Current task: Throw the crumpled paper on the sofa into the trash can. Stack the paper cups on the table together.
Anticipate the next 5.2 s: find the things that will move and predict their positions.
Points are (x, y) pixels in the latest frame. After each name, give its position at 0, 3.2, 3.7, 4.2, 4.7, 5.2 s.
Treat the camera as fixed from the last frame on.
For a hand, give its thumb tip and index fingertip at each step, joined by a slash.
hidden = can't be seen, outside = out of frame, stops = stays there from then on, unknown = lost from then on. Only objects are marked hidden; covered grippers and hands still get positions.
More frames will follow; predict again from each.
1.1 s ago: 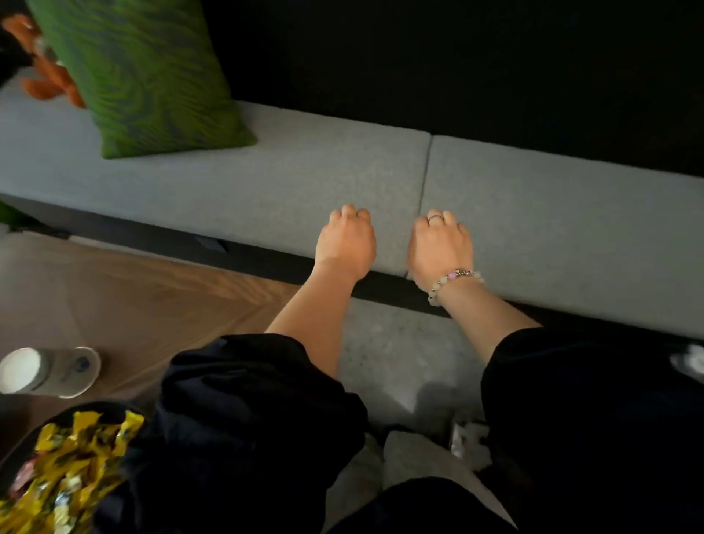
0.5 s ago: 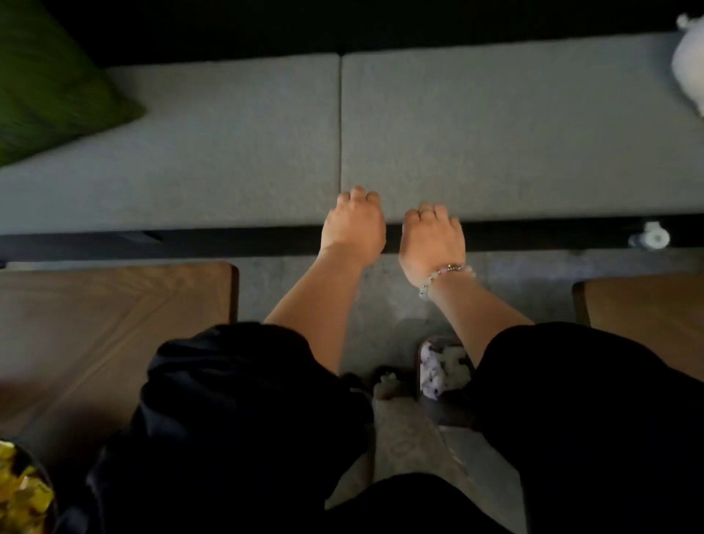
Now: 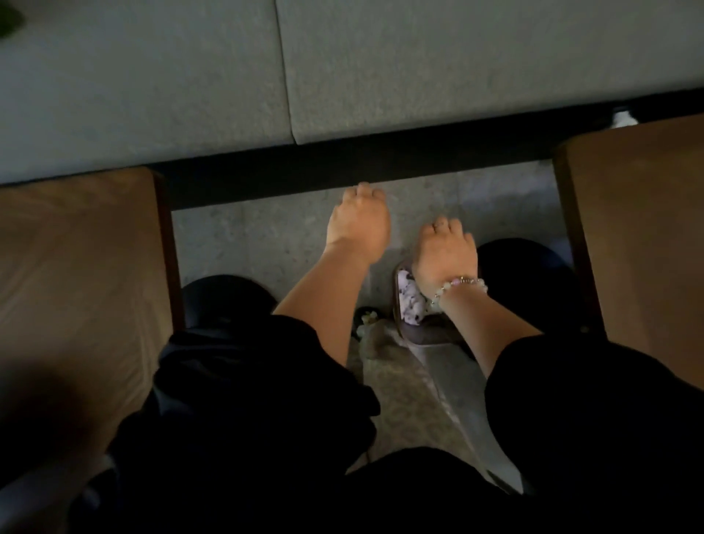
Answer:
left hand: (377, 205)/(372, 191) (211, 293)/(177, 261) (114, 369)/(73, 340) outside outside outside

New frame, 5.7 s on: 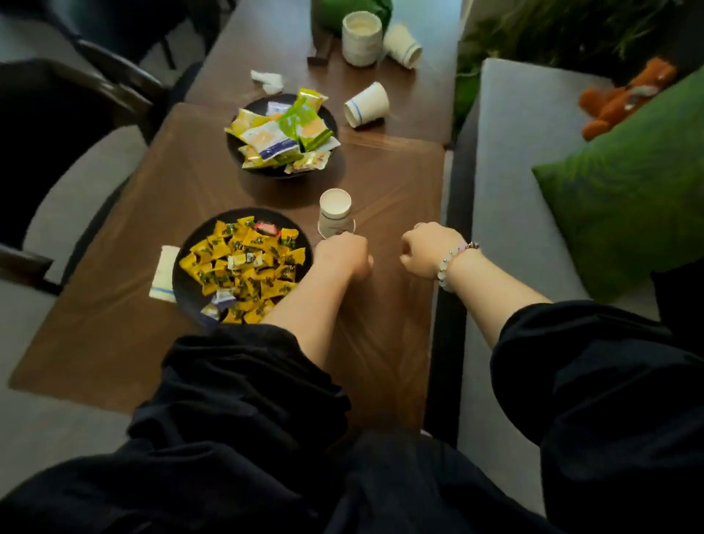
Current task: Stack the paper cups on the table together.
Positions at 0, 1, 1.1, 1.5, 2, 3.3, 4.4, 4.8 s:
left hand: (367, 253)/(357, 249) (264, 209)/(261, 214) (254, 207)/(253, 211) (291, 200)/(286, 207) (272, 161)/(259, 166) (343, 50)/(330, 60) (357, 81)/(340, 76) (358, 82)/(340, 80)
right hand: (400, 249)/(405, 245) (268, 200)/(270, 192) (268, 192)/(268, 187) (303, 167)/(296, 167) (293, 143)/(294, 135) (344, 22)/(333, 27) (417, 53)/(390, 51) (410, 55)/(392, 58)

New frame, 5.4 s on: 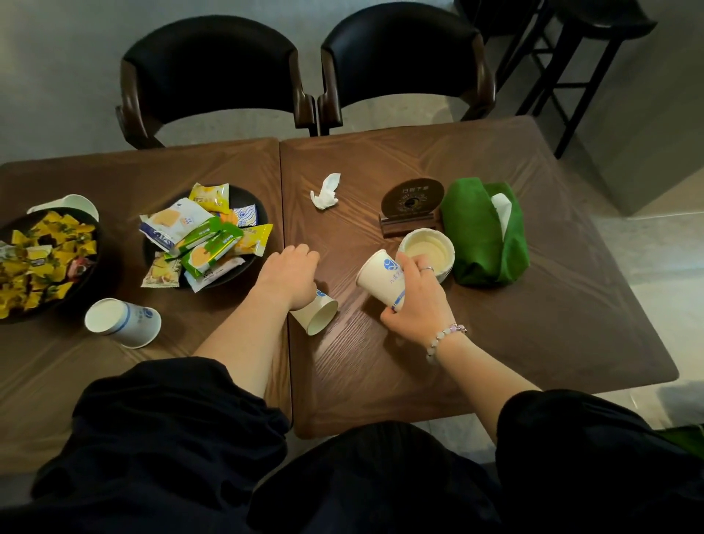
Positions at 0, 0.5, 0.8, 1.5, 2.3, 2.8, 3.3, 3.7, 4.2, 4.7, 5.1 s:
white paper cup with blue logo: (382, 279) (365, 267) (360, 271) (358, 275) (352, 275) (350, 284) (342, 279) (341, 277) (310, 285) (261, 279) (157, 270)
white paper cup with blue logo: (316, 312) (316, 312) (316, 312) (313, 316) (301, 243) (339, 255) (337, 271) (337, 271) (308, 280) (256, 266) (140, 259)
left hand: (311, 272)/(313, 257) (312, 260)/(314, 243) (292, 267)/(298, 250) (294, 307)/(319, 281) (321, 260)/(289, 222) (354, 275)/(334, 222) (351, 282)/(331, 241) (348, 285)/(329, 241) (319, 299)/(299, 266) (268, 276)/(241, 244) (164, 269)/(122, 240)
right hand: (384, 307)/(394, 256) (360, 289)/(374, 254) (347, 289)/(373, 267) (343, 290)/(369, 266) (340, 292)/(364, 265) (335, 288)/(352, 268) (332, 291)/(345, 269) (329, 294)/(343, 270) (321, 306)/(321, 277) (272, 232)/(277, 223) (217, 254)/(222, 242)

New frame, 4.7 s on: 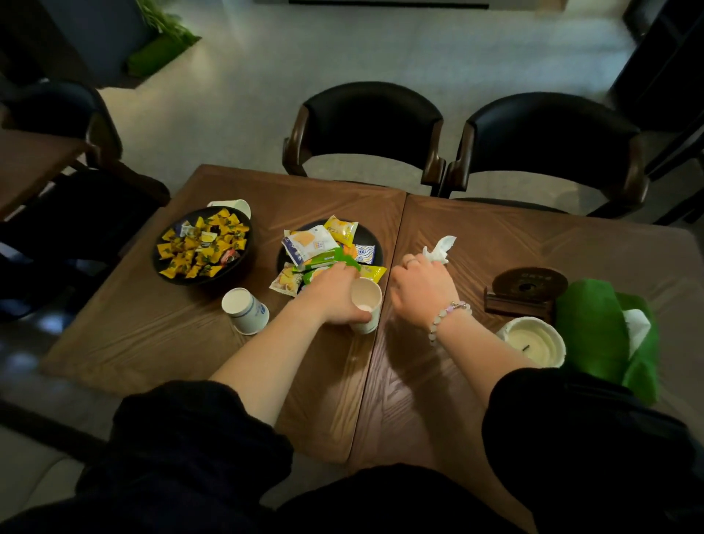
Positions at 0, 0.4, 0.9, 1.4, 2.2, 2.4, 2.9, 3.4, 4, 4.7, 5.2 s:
white paper cup with blue logo: (365, 315) (293, 281) (192, 295) (184, 308) (167, 307) stops
white paper cup with blue logo: (364, 302) (285, 270) (183, 281) (171, 296) (150, 293) stops
white paper cup with blue logo: (231, 206) (231, 206) (231, 206) (231, 206) (231, 206) (231, 206) (231, 206) (243, 208) (248, 185) (184, 240) (166, 279)
left hand: (373, 315)/(357, 278) (300, 284)/(277, 251) (197, 285)/(168, 260) (178, 309)/(169, 279) (163, 263)/(139, 250) (177, 224)/(164, 219) (238, 190)/(232, 177) (248, 202)/(235, 204) (249, 174)/(250, 181) (184, 236)/(202, 234) (182, 287)/(188, 260)
right hand: (390, 278)/(395, 271) (342, 284)/(346, 274) (277, 270)/(283, 258) (213, 252)/(225, 247) (207, 241)/(222, 238) (208, 236)/(222, 229) (251, 228)/(263, 224) (256, 226)/(268, 222) (247, 212)/(259, 193) (174, 250)/(193, 215) (164, 302)/(170, 250)

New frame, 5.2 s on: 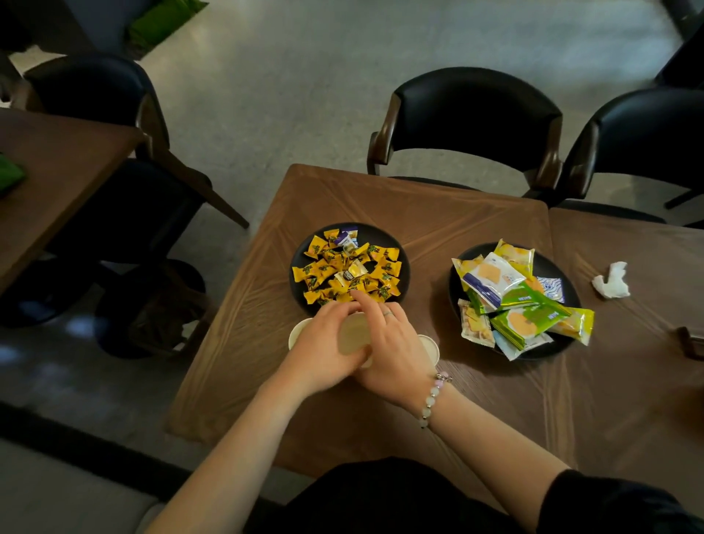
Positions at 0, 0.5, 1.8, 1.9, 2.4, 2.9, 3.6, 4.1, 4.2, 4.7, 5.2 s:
white paper cup with blue logo: (315, 353) (315, 353) (315, 353) (315, 353) (315, 353) (315, 353) (276, 328) (192, 338) (169, 335) outside outside
white paper cup with blue logo: (300, 335) (300, 335) (300, 335) (300, 335) (300, 335) (300, 335) (273, 315) (185, 325) (157, 322) outside outside
white paper cup with blue logo: (353, 334) (369, 361) (375, 372) (375, 372) (375, 372) (370, 375) (356, 300) (269, 284) (236, 276) outside outside
white paper cup with blue logo: (427, 350) (406, 362) (370, 356) (373, 361) (374, 368) (371, 368) (351, 285) (265, 272) (235, 265) (14, 249) outside
left hand: (371, 342)/(364, 303) (363, 325)/(366, 322) (395, 380)/(374, 306) (396, 381)/(377, 311) (393, 397)/(365, 304) (333, 370)/(284, 323) (305, 325)/(258, 303) (225, 330)/(165, 309) (200, 328)/(137, 307) (26, 301)/outside outside
right hand: (351, 362)/(352, 295) (408, 372)/(401, 316) (409, 383)/(403, 318) (410, 387)/(405, 319) (396, 400)/(395, 333) (357, 404)/(372, 347) (336, 314)/(351, 271) (250, 302)/(271, 257) (222, 295)/(244, 249) (17, 281)/(47, 239) outside

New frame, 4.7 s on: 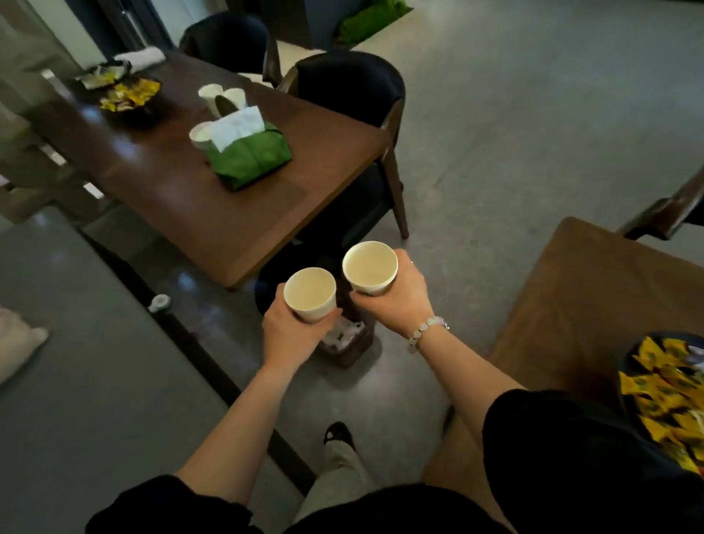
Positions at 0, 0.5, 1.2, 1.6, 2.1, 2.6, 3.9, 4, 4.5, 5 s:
white paper cup with blue logo: (312, 307) (221, 249) (205, 217) (223, 199) (286, 135) (311, 108) (327, 64) (331, 59) (313, 61) (294, 75)
white paper cup with blue logo: (310, 294) (188, 227) (170, 191) (193, 170) (287, 95) (318, 66) (332, 32) (335, 28) (317, 31) (295, 50)
white paper cup with blue logo: (371, 279) (248, 221) (242, 196) (256, 174) (329, 99) (350, 75) (346, 23) (346, 20) (325, 23) (299, 41)
white paper cup with blue logo: (370, 268) (256, 214) (249, 190) (260, 170) (324, 99) (344, 78) (338, 27) (339, 25) (318, 27) (292, 45)
left hand: (340, 311)/(301, 279) (246, 251)/(214, 231) (228, 217)/(197, 202) (243, 196)/(210, 187) (306, 127)/(270, 126) (328, 103)/(298, 100) (336, 55)/(314, 61) (339, 50)/(318, 56) (319, 52)/(300, 58) (300, 65)/(286, 75)
right hand: (349, 294)/(377, 256) (249, 240)/(271, 209) (247, 216)/(265, 188) (258, 196)/(269, 169) (323, 123)/(323, 102) (341, 101)/(341, 81) (343, 42)/(332, 33) (344, 39)/(332, 31) (325, 40)/(311, 31) (302, 57)/(285, 51)

